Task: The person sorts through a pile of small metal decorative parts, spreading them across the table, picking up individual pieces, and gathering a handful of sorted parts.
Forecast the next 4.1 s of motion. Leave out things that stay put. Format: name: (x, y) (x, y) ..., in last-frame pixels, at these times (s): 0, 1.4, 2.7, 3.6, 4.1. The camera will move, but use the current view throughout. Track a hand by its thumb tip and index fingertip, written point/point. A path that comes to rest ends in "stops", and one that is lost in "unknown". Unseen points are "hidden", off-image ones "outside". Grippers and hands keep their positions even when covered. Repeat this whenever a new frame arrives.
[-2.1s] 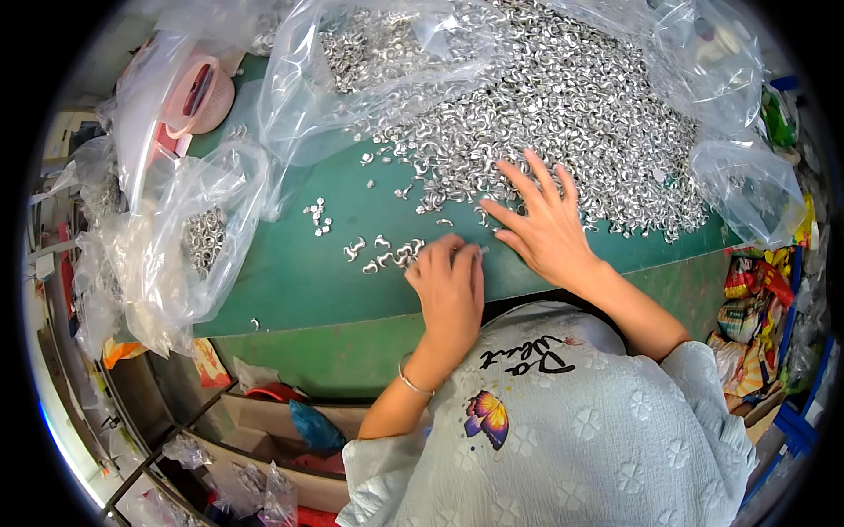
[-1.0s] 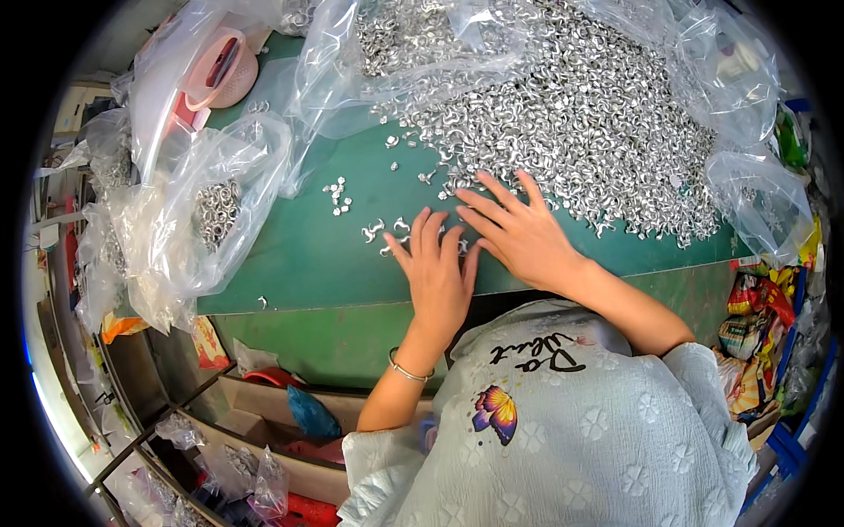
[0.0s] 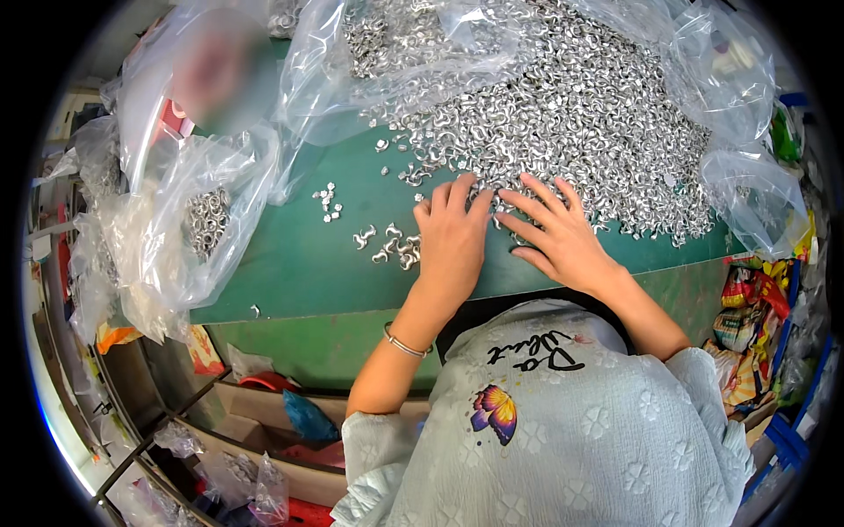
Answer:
small bunch of curved silver parts: (392, 245) (392, 245) (386, 243) (377, 259) (377, 259)
left hand: (483, 215)/(487, 192) (482, 245)/(475, 229) (421, 240)/(404, 223) (474, 210)/(483, 184) (439, 221)/(432, 194)
right hand: (519, 246)/(505, 221) (513, 232)/(508, 220) (482, 209)/(466, 187) (506, 261)/(497, 234) (492, 262)/(477, 220)

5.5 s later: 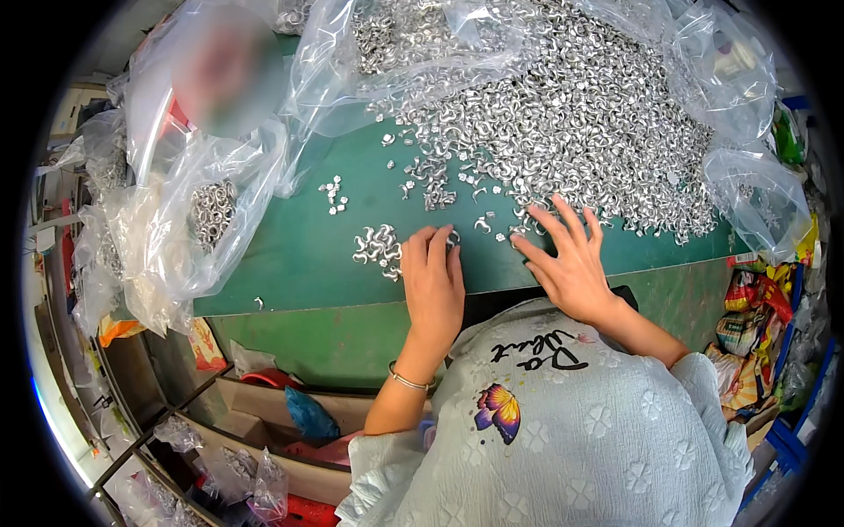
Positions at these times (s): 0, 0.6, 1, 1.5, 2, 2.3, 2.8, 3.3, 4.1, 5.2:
left hand: (455, 250)/(448, 227) (508, 246)/(506, 224) (494, 238)/(495, 231) (481, 248)/(478, 243) (487, 253)/(485, 245) (481, 252)/(477, 246) (470, 254)/(465, 245) (460, 264)/(453, 246) (419, 243)/(412, 231) (425, 250)/(423, 232)
right hand: (533, 264)/(516, 240) (534, 242)/(525, 222) (526, 233)/(526, 219) (507, 260)/(506, 247) (510, 255)/(496, 242) (505, 250)/(491, 244) (538, 182)/(535, 164) (491, 280)/(472, 247) (481, 211)/(464, 176) (492, 194)/(479, 181)

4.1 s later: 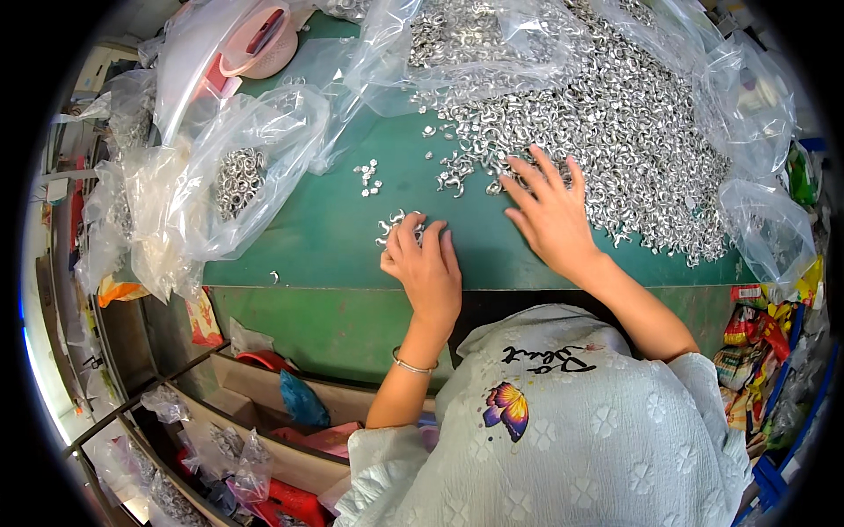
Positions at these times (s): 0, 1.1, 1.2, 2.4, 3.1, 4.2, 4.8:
small bunch of curved silver parts: (402, 232) (403, 233) (404, 231) (419, 239) (422, 237) (425, 239) (437, 237)
left hand: (445, 236)/(440, 223) (451, 243)/(451, 225) (456, 247)/(453, 230) (404, 265)/(402, 249) (417, 255)/(416, 247) (435, 246)/(418, 243) (420, 244)/(410, 241)
right hand: (508, 212)/(497, 176) (521, 197)/(510, 183) (519, 199)/(512, 187) (473, 245)/(462, 232) (474, 246)/(465, 233) stops

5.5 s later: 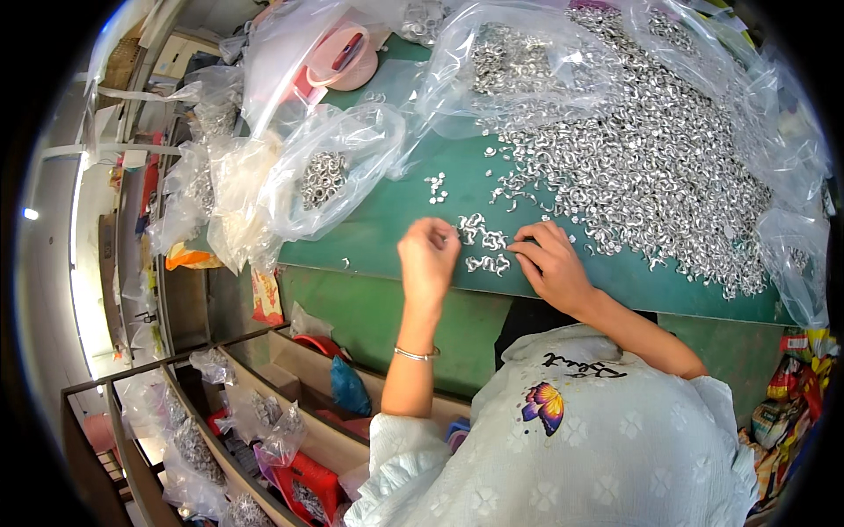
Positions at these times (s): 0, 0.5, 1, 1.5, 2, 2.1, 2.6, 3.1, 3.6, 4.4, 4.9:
left hand: (448, 232)/(445, 229) (506, 241)/(502, 226) (514, 239)/(514, 221) (525, 200)/(524, 183) (506, 193)/(507, 175) (497, 214)/(496, 195) (505, 223)/(499, 210) (543, 252)/(543, 238) (525, 267)/(528, 251) (571, 246)/(571, 223) (553, 260)/(557, 246)
right hand: (520, 258)/(516, 250) (518, 215)/(511, 182) (568, 229)/(566, 191) (592, 234)/(585, 217) (550, 221)/(547, 200) (565, 217)/(563, 202) (565, 204)/(570, 193) (572, 265)/(561, 251) (580, 266)/(573, 233) (598, 236)/(599, 210) (594, 241)/(598, 229)

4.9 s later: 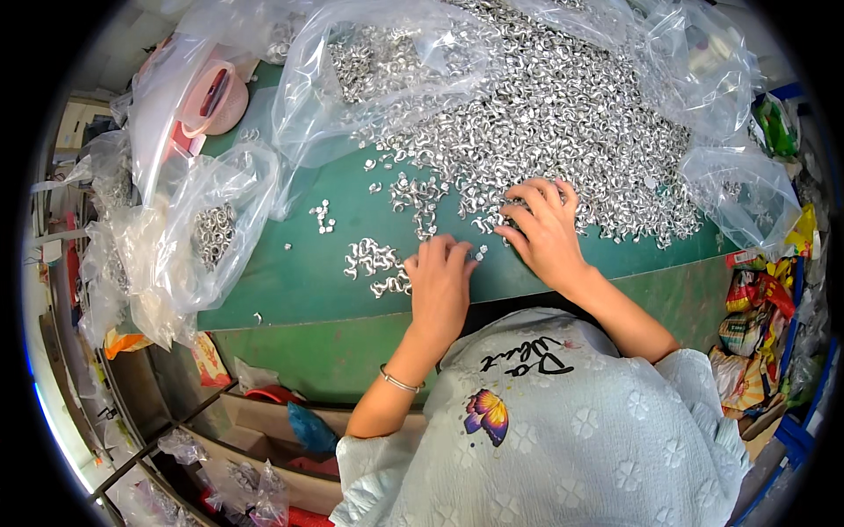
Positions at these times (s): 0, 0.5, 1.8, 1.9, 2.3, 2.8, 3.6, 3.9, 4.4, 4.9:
left hand: (465, 258)/(466, 243) (471, 268)/(469, 250) (419, 268)/(409, 254) (429, 267)/(418, 250) (413, 213)/(391, 193) (439, 266)/(431, 244) (446, 258)/(436, 234) (432, 264)/(428, 251) (441, 267)/(437, 253) (450, 265)/(447, 246)
right hand: (504, 228)/(506, 215) (504, 254)/(499, 241) (471, 231)/(468, 217) (470, 228)/(466, 213) (467, 203)/(463, 193) (462, 196)/(452, 183) (458, 170)/(460, 165) (458, 225)/(458, 219) (450, 184)/(456, 179) (472, 148)/(481, 138)

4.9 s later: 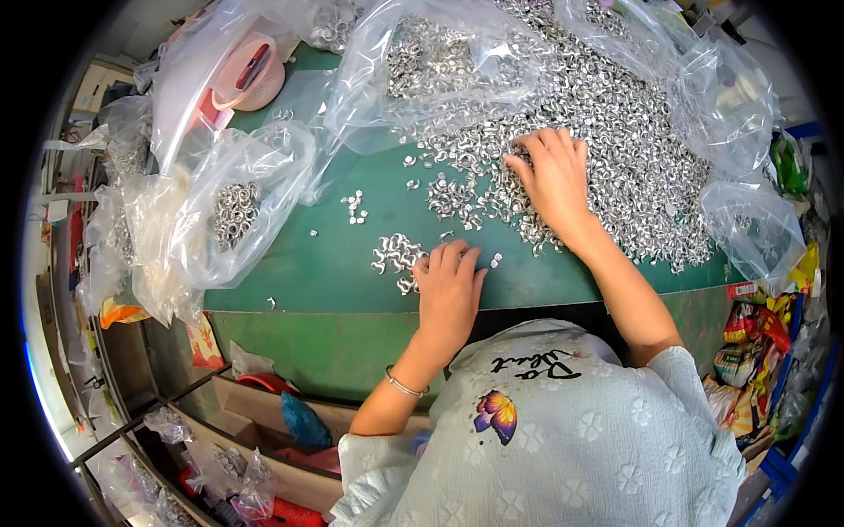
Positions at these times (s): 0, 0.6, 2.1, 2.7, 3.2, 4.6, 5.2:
left hand: (476, 270)/(477, 250) (459, 266)/(457, 243) (466, 147)/(464, 136) (453, 148)/(455, 141) (453, 159)/(459, 139) (461, 260)/(463, 252) (481, 277)/(482, 255)
right hand: (510, 159)/(520, 150) (477, 274)/(480, 267) (500, 151)/(506, 140) (542, 166)/(543, 159) (542, 169)/(534, 160) (492, 225)/(485, 214) (484, 191)/(478, 180)

